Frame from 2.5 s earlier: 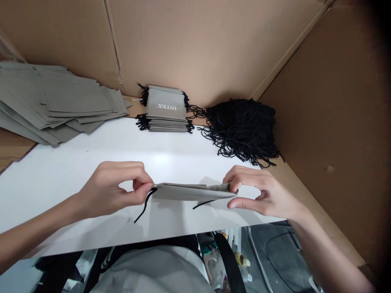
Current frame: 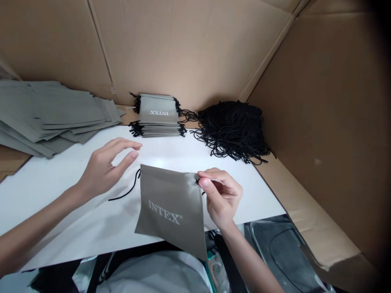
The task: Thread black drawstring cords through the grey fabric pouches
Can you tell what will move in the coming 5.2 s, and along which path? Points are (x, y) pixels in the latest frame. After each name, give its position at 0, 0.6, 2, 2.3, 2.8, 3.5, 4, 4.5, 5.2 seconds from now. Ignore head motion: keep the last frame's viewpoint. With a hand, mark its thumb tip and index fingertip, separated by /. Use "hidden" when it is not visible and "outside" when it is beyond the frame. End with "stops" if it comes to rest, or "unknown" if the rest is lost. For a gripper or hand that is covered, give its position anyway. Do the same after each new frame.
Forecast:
grey INTEX fabric pouch: (172, 208) (165, 216) (155, 215) (144, 220) (146, 227) (146, 226) (145, 227) (144, 234) (152, 225)
black drawstring cord: (133, 184) (199, 187) (106, 173) (98, 173) (101, 177) (100, 175) (102, 175) (105, 175) (100, 172)
thin white threading needle: (202, 177) (201, 180) (196, 179) (197, 179) (194, 185) (198, 187) (197, 187) (201, 196) (194, 197)
left hand: (139, 158)/(143, 154) (182, 183)/(177, 182) (175, 183)/(180, 186) (172, 185)/(176, 187) (173, 188)/(173, 191) (174, 189)/(173, 191) (175, 188)/(174, 189) (177, 194)/(176, 195) (178, 195)/(176, 193)
right hand: (200, 179)/(201, 176) (206, 179)/(204, 177) (197, 180)/(200, 180) (198, 182)/(199, 178) (197, 186)/(194, 187) (193, 192)/(196, 182) (203, 192)/(201, 188) (207, 199)/(204, 203) (191, 199)/(185, 206)

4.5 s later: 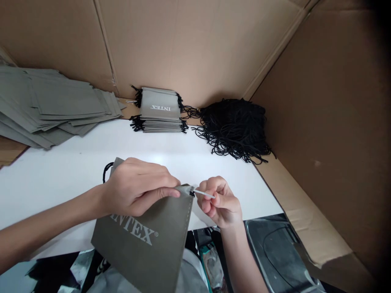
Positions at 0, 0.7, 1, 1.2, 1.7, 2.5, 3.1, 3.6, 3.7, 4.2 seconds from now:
grey INTEX fabric pouch: (145, 231) (153, 221) (161, 216) (167, 200) (167, 195) (171, 196) (182, 188) (183, 187) (180, 190) (179, 189)
black drawstring cord: (106, 169) (100, 166) (104, 158) (118, 157) (144, 155) (154, 161) (164, 167) (157, 182) (152, 180) (148, 175)
thin white threading needle: (204, 194) (195, 195) (199, 193) (213, 185) (216, 191) (210, 182) hidden hidden hidden hidden
left hand: (179, 191)/(178, 192) (180, 192)/(178, 190) (181, 190)/(182, 185) (180, 184)/(178, 163) (167, 166)/(165, 162) (181, 177)/(183, 170) (173, 173)/(173, 171) (167, 162)/(168, 165) (165, 159)/(165, 164) (161, 154)/(163, 160)
right hand: (211, 197)/(206, 201) (193, 196)/(187, 203) (203, 194)/(199, 208) (216, 188)/(211, 200) (218, 191)/(216, 203) (221, 178)/(219, 161) (207, 171)/(194, 169) (206, 170)/(189, 161) (206, 174)/(187, 169) (210, 177)/(191, 172)

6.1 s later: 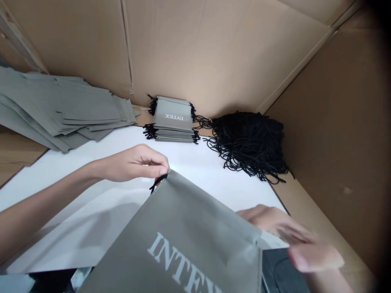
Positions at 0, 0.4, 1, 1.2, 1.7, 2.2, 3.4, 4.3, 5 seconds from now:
grey INTEX fabric pouch: (183, 248) (157, 247) (146, 234) (145, 226) (161, 190) (165, 159) (186, 164) (180, 189) (185, 211)
black drawstring cord: (158, 181) (153, 177) (148, 164) (148, 160) (197, 215) (176, 189) hidden (199, 152) (180, 176)
thin white threading needle: hidden (273, 266) (228, 245) (221, 239) (212, 188) hidden hidden hidden hidden
left hand: (168, 172)/(154, 183) (167, 169)/(150, 176) (158, 158)/(142, 163) (156, 154)/(143, 160) (167, 144)/(171, 139) (181, 189)/(194, 196) (180, 187)/(185, 194) (177, 148)/(190, 137) (170, 175)/(182, 177)
right hand: (315, 275)/(262, 260) outside/(266, 287) (256, 291)/(211, 258) (238, 271)/(212, 257) (232, 205)/(194, 199) (202, 171)/(185, 198) (190, 177)/(182, 198) (181, 247)/(191, 252) (201, 267)/(206, 267)

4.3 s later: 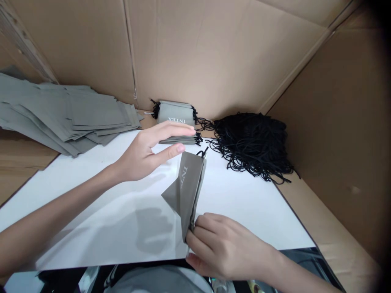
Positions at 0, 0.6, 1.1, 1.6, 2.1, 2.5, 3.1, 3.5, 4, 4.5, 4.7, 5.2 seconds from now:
grey INTEX fabric pouch: (186, 189) (192, 210) (205, 211) (204, 218) (203, 221) (205, 219) (218, 202) (214, 194) (201, 205) (200, 201) (201, 200) (208, 190)
black drawstring cord: (203, 153) (186, 176) (183, 187) (180, 195) (179, 195) (179, 193) (198, 198) (204, 191) (202, 180) (195, 181) (193, 183) (185, 195)
thin white threading needle: hidden hidden hidden hidden hidden (171, 211) (183, 197) (192, 186) (203, 173) (196, 179) (195, 180) (194, 186)
left hand: (183, 149)/(195, 138) (178, 175)/(189, 176) (174, 207)/(171, 208) (166, 222)/(164, 220) (163, 221)/(157, 224) (164, 209)/(162, 219) (192, 196)/(193, 203) (197, 187)/(204, 191) (194, 187)/(198, 187) (182, 177)/(192, 174) (177, 178)/(189, 174) (188, 186)/(182, 190)
right hand: (189, 245)/(199, 250) (210, 266)/(214, 266) (246, 251)/(256, 260) (259, 261)/(244, 252) (255, 273)/(241, 260) (254, 270)/(242, 259) (234, 237)/(231, 216) (218, 200)/(214, 201) (215, 185)/(221, 202) (211, 187)/(216, 200) (210, 187)/(215, 200) (202, 195)/(213, 205)

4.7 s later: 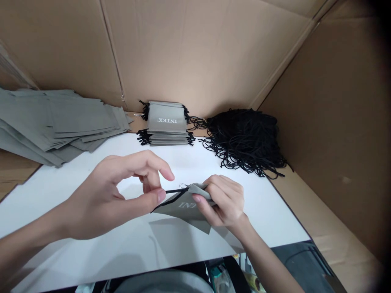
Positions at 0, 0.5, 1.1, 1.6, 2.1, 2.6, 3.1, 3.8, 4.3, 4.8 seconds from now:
grey INTEX fabric pouch: (188, 207) (194, 197) (180, 195) (169, 198) (159, 196) (166, 203) (167, 200) (178, 200) (185, 203) (199, 245)
black drawstring cord: (175, 192) (170, 204) (223, 175) (195, 173) (188, 167) (188, 175) (191, 179) (172, 231) (152, 224) (170, 240)
thin white threading needle: (183, 186) (178, 195) (230, 174) (209, 184) (191, 209) (165, 244) hidden hidden hidden hidden
left hand: (158, 187)/(169, 183) (170, 195)/(164, 200) (172, 228)/(158, 246) (159, 239)/(144, 253) (166, 239)/(150, 251) (159, 243)/(149, 266) (160, 244)/(145, 254) (165, 239)/(149, 247) (155, 186)/(143, 210) (173, 200)/(156, 227)
right hand: (197, 193)/(204, 205) (189, 202)/(203, 210) (198, 207)/(206, 214) (210, 192)/(219, 195) (196, 198)/(189, 191) (209, 190)/(200, 192) (209, 193)/(206, 196) (221, 188)/(213, 190) (223, 199)/(217, 194) (253, 216)/(247, 219)

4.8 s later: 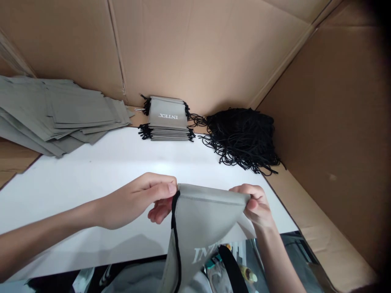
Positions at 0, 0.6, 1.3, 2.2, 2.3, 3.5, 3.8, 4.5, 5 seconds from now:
grey INTEX fabric pouch: (202, 228) (206, 231) (205, 245) (189, 180) (187, 183) (192, 186) (191, 191) stops
black drawstring cord: (175, 224) (165, 220) (168, 218) (170, 191) (165, 200) (170, 199) (170, 189) (169, 197) (169, 190)
thin white threading needle: hidden (268, 226) hidden hidden hidden hidden (177, 185) (174, 189) (172, 192)
left hand: (179, 187)/(163, 211) (178, 194)/(158, 208) (173, 186)/(155, 203) (170, 185)/(165, 194) (168, 189)/(162, 193) (182, 187)/(174, 192) (178, 172)/(180, 189) (176, 187)/(157, 194) (175, 175)/(145, 196)
right hand: (251, 203)/(244, 208) (304, 213)/(264, 226) (299, 211)/(261, 219) (193, 198)/(202, 198) (189, 202)/(202, 201) (197, 199)/(208, 204) (196, 205)/(208, 210) (196, 208)/(207, 212) (198, 209)/(209, 213)

